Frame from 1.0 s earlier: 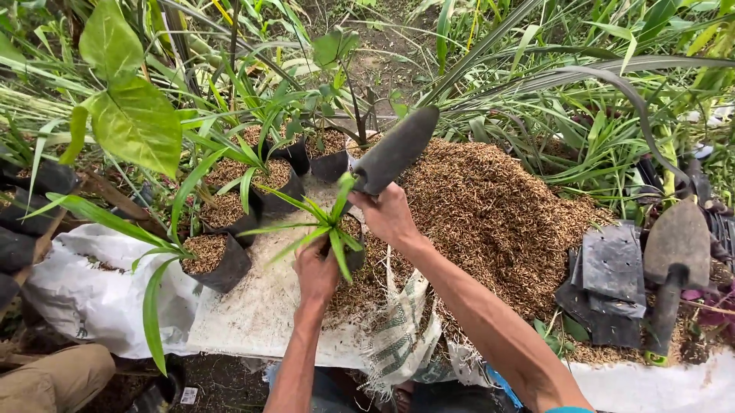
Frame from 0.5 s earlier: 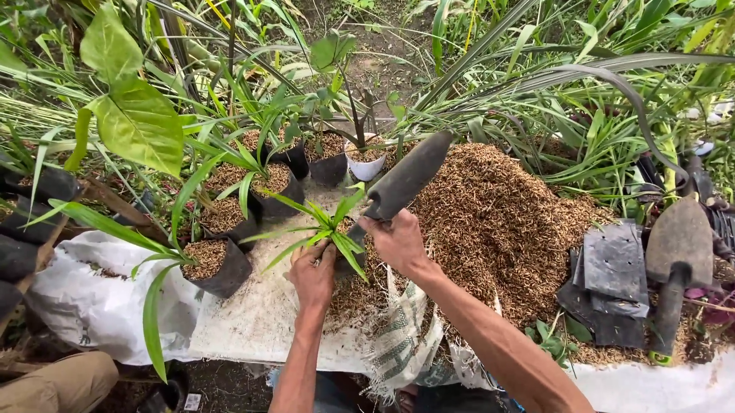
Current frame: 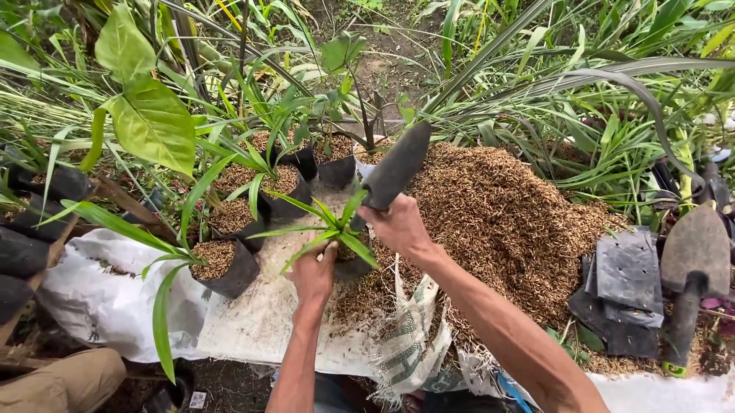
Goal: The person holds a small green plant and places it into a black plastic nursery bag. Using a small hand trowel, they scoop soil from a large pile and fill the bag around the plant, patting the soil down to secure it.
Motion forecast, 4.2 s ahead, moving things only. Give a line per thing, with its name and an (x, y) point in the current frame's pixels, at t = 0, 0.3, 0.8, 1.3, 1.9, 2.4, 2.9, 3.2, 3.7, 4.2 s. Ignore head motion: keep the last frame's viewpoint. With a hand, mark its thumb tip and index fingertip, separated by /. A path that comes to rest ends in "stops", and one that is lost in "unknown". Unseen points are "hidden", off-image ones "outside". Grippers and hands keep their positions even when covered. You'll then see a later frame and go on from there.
black hand trowel with green-trimmed handle: (393, 172) (379, 162) (403, 176) (408, 189) (397, 179) (400, 179) (396, 165) (412, 155) (564, 291) (557, 283)
left hand: (335, 250)/(334, 257) (338, 247)/(334, 249) (333, 251)/(329, 252) (341, 248)/(325, 248) (345, 246)/(338, 248) (335, 243)/(331, 248) (333, 251)/(332, 273) (333, 245)/(332, 268) (373, 277)/(317, 248) (372, 275)/(325, 253)
right hand: (364, 216)/(365, 207) (352, 206)/(352, 196) (366, 224)/(366, 218) (371, 232)/(370, 226) (362, 218)/(361, 215) (367, 226)/(365, 224) (367, 211)/(366, 209) (375, 203)/(372, 195) (577, 332)/(577, 316) (565, 313)/(579, 311)

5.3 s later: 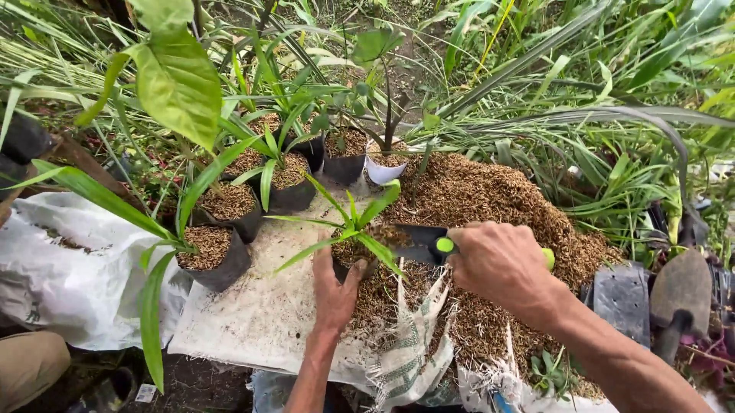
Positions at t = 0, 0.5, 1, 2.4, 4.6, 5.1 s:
black hand trowel with green-trimmed handle: (423, 243) (407, 212) (427, 238) (463, 256) hidden (538, 300)
black nursery bag with small green plant: (353, 247) (352, 241) (356, 247) (352, 249) (277, 219) (277, 219)
left hand: (362, 254)/(324, 228) (376, 257)/(341, 218) (359, 252)/(348, 245) (379, 277)/(321, 244) (312, 233)/(247, 219) (305, 232)/(243, 222)
right hand: (461, 259)/(462, 262) (454, 224)/(437, 214) (467, 262)/(466, 250) (491, 293)/(493, 272) unknown

